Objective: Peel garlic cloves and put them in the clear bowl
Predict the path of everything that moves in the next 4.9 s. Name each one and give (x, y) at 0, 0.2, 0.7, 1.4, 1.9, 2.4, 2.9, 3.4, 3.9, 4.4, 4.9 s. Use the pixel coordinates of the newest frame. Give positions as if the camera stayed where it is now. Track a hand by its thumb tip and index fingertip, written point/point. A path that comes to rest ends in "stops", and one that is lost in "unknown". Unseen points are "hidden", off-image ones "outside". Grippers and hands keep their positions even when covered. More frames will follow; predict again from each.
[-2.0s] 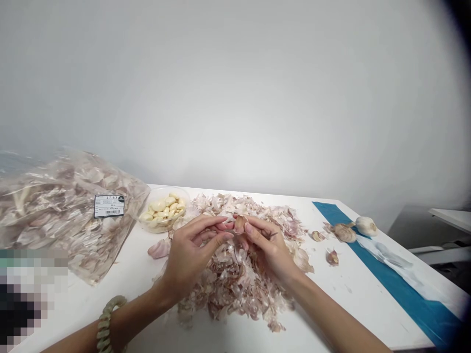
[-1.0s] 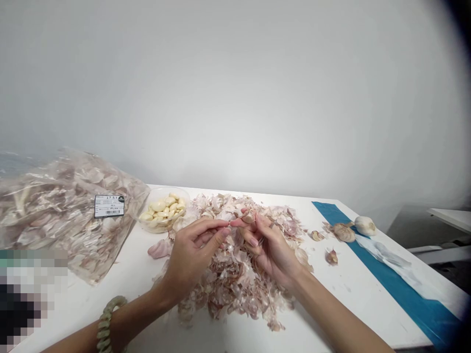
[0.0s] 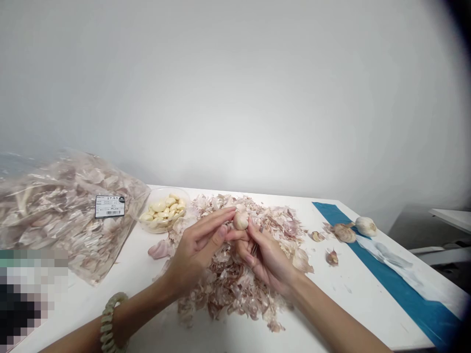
garlic clove: (241, 220) (240, 222) (237, 228) (234, 227) (230, 226) (233, 230) (233, 230) (234, 234) stops
metal tweezers: (255, 248) (254, 248) hidden hidden (269, 225) (271, 236) (272, 244) (272, 247) (269, 258) (261, 265) (261, 268)
left hand: (226, 229)/(237, 214) (227, 226)/(239, 216) (231, 231)/(240, 220) (233, 232)/(237, 218) (226, 221)/(233, 214) (234, 231)/(240, 222) (233, 233)/(238, 222) (237, 237)/(241, 225) (239, 238)/(240, 229) (238, 236)/(236, 229) (236, 229)/(242, 228)
right hand: (246, 219)/(230, 238) (246, 219)/(230, 237) (244, 221)/(238, 230) (243, 228)/(238, 221) (279, 212)/(257, 201) (263, 236)/(256, 232) (264, 243)/(258, 233) (261, 244)/(253, 237) (263, 249)/(249, 247) (257, 259)/(244, 256) (257, 260)/(247, 256)

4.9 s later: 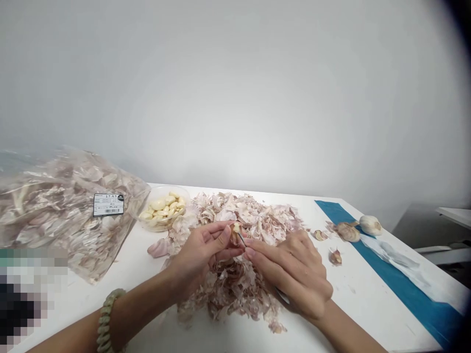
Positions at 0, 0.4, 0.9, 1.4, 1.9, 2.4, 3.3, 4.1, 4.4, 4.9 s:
garlic clove: (235, 233) (229, 225) (219, 217) (225, 221) (230, 227) (233, 229) (232, 229) (232, 226) (234, 227) (235, 229)
metal tweezers: (261, 269) (257, 275) (253, 274) (258, 244) (266, 241) (269, 243) (268, 241) (273, 234) stops
left hand: (236, 227)/(242, 226) (229, 219)/(237, 224) (218, 212)/(223, 209) (224, 215)/(229, 209) (235, 230)/(233, 216) (238, 236)/(232, 221) (238, 238)/(230, 224) (235, 227)/(237, 217) (238, 228)/(236, 216) (240, 232)/(238, 218)
right hand: (257, 260)/(247, 256) (255, 270)/(242, 265) (252, 269)/(237, 263) (252, 238)/(246, 238) (252, 236)/(251, 231) (255, 238)/(255, 233) (255, 239)/(254, 232) (261, 233)/(263, 224) (262, 235)/(262, 227) (262, 237)/(262, 228)

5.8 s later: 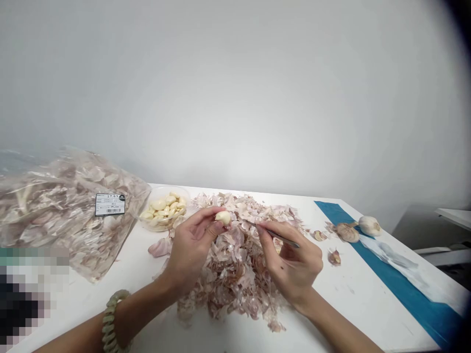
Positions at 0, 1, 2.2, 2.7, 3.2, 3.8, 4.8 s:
metal tweezers: (272, 233) (263, 230) (263, 235) (263, 234) (264, 233) (266, 234) (266, 244)
left hand: (226, 221)/(223, 210) (225, 219)/(230, 209) stops
right hand: (262, 233)/(262, 225) (253, 231)/(250, 221) (251, 236)/(247, 231) (252, 237)/(246, 231) (253, 235)/(248, 228) (256, 236)/(250, 230) (257, 243)/(245, 242)

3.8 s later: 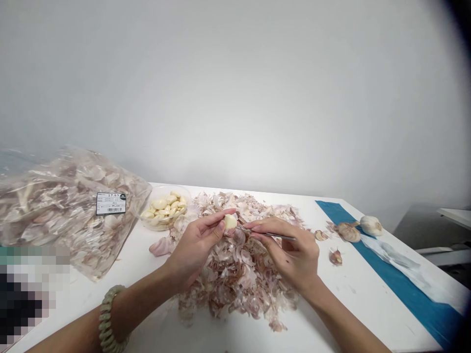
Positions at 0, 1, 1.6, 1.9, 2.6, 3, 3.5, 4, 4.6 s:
metal tweezers: (268, 233) (267, 243) (266, 239) (265, 234) (266, 238) (267, 235) (267, 239) stops
right hand: (257, 236)/(252, 229) (258, 242)/(247, 242) (254, 241)/(248, 238) (254, 237)/(249, 230) stops

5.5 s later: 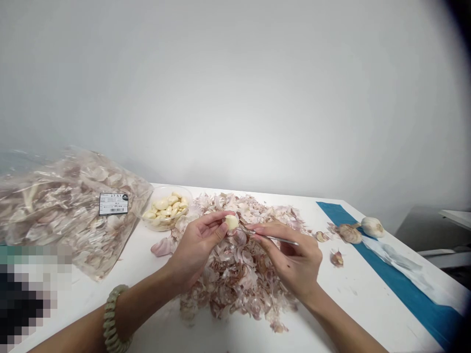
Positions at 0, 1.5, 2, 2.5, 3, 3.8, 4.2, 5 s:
garlic clove: (232, 223) (232, 222) (232, 223) (231, 223) (222, 215) (232, 221) (232, 225) (225, 219)
left hand: (231, 223)/(232, 214) (230, 223)/(231, 214) (232, 223)/(232, 215) (230, 223)/(231, 213) (225, 216)/(224, 206) (231, 223)/(231, 212) (233, 224)/(233, 215) (227, 219)/(222, 208)
right hand: (256, 238)/(254, 231) (257, 238)/(256, 231) (259, 240)/(256, 237) (258, 243)/(252, 243) (257, 244)/(252, 242) (256, 239)/(252, 234) (257, 241)/(251, 239) (254, 239)/(251, 235)

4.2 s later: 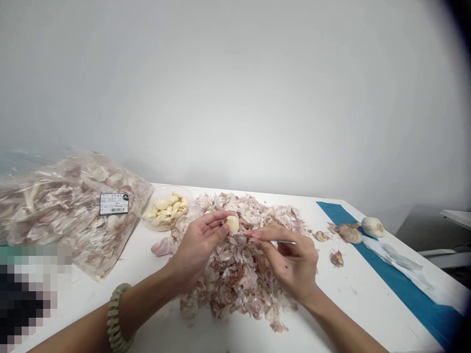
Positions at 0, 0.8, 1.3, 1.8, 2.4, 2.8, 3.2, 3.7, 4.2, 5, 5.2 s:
garlic clove: (233, 225) (225, 218) (228, 219) (229, 222) (230, 225) (229, 221) (228, 221) (227, 223) (231, 226) (236, 230) (235, 231)
metal tweezers: (269, 239) (265, 236) (264, 236) (263, 241) (267, 247) (269, 248) (270, 233) (270, 229) (277, 220) (281, 215) (290, 209)
left hand: (233, 224)/(233, 215) (227, 219)/(223, 208) (228, 221)/(230, 208) (229, 222)/(230, 211) (232, 225)/(230, 213) (233, 221)/(232, 211) (232, 223)/(227, 212) (234, 225)/(224, 219) (238, 231)/(232, 222) (240, 233)/(239, 224) (238, 231)/(240, 223)
right hand: (257, 241)/(251, 239) (254, 239)/(251, 235) (253, 239)/(249, 232) (252, 242)/(245, 237) (258, 246)/(248, 248) (259, 245)/(251, 245) (257, 234)/(257, 233) (259, 231)/(260, 229) (270, 220)/(273, 221) (278, 211)/(281, 214) (285, 206)/(288, 211)

